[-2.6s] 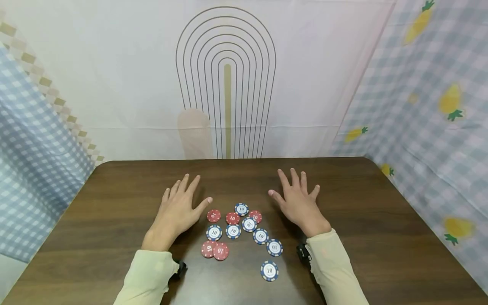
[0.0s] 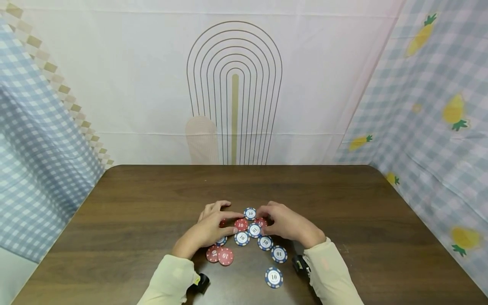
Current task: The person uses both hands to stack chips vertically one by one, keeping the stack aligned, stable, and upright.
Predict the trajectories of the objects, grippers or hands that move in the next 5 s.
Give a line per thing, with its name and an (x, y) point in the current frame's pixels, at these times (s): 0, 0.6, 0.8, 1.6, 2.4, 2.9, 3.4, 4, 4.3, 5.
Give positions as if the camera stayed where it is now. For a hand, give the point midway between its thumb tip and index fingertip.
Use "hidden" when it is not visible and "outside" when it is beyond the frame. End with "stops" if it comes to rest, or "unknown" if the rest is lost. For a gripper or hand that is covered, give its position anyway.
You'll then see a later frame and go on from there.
blue and white poker chip: (255, 230) (255, 230) (254, 229) (255, 229) (253, 228) (253, 226) (250, 228) (248, 228) (245, 229) (243, 228)

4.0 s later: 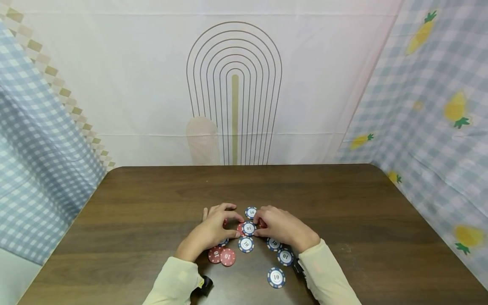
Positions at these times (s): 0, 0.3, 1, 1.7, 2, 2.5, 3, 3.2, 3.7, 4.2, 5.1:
right hand: (256, 229) (255, 229) (254, 230) (254, 227) (262, 222) (270, 223) (267, 223) (266, 224) (265, 225) (267, 225) (259, 223)

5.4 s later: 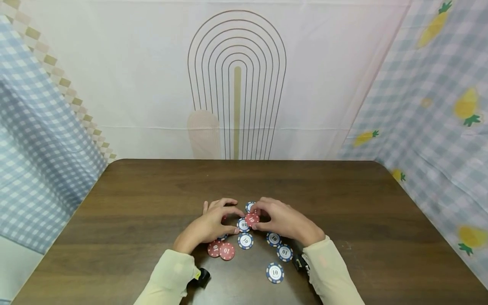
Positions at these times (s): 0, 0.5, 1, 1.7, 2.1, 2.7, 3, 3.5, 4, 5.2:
red poker chip: (252, 219) (248, 223) (245, 224) stops
blue and white poker chip: (274, 238) (274, 238) (274, 238) (274, 238) (274, 238) (274, 238) (273, 238) (271, 233) (270, 227) (261, 223)
right hand: (253, 220) (248, 223) (247, 223) (248, 222) (262, 215) (274, 228) (281, 239) (275, 235) (271, 227) (263, 224)

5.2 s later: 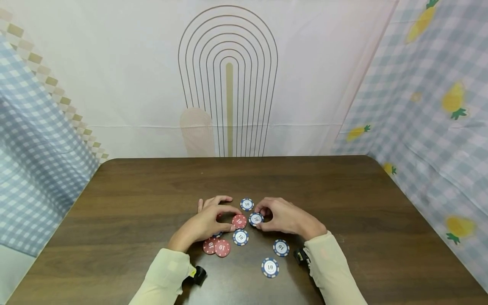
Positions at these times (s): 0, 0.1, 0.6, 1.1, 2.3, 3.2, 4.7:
blue and white poker chip: (256, 219) (253, 219) (246, 220) (241, 221) stops
blue and white poker chip: (281, 247) (281, 247) (281, 247) (281, 247) (281, 247) (281, 247) (273, 236)
right hand: (258, 220) (255, 220) (248, 221) (243, 222) (258, 214) (282, 245) (276, 237)

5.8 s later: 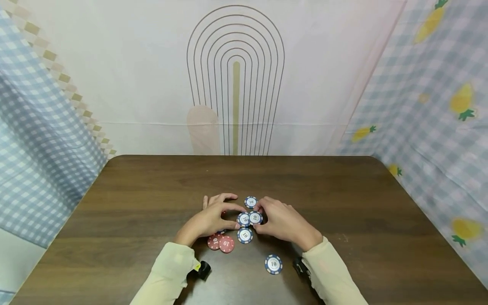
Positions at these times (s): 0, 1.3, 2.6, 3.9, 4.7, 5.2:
blue and white poker chip: (255, 218) (245, 219) stops
right hand: (257, 219) (246, 219) (249, 222) (274, 262) (272, 267) (268, 263)

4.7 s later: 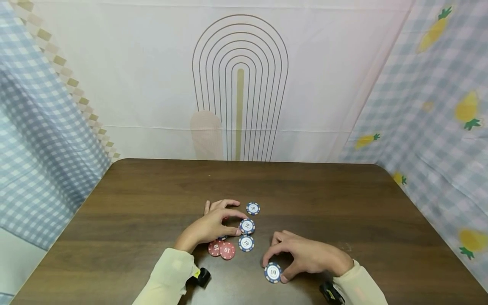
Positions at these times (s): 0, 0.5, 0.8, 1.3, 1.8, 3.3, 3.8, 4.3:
blue and white poker chip: (273, 272) (269, 269) (267, 266) (267, 246) (265, 240) (252, 225) (248, 225) (248, 225)
right hand: (274, 275) (270, 271) (268, 268) (268, 248) (266, 240) (255, 227) stops

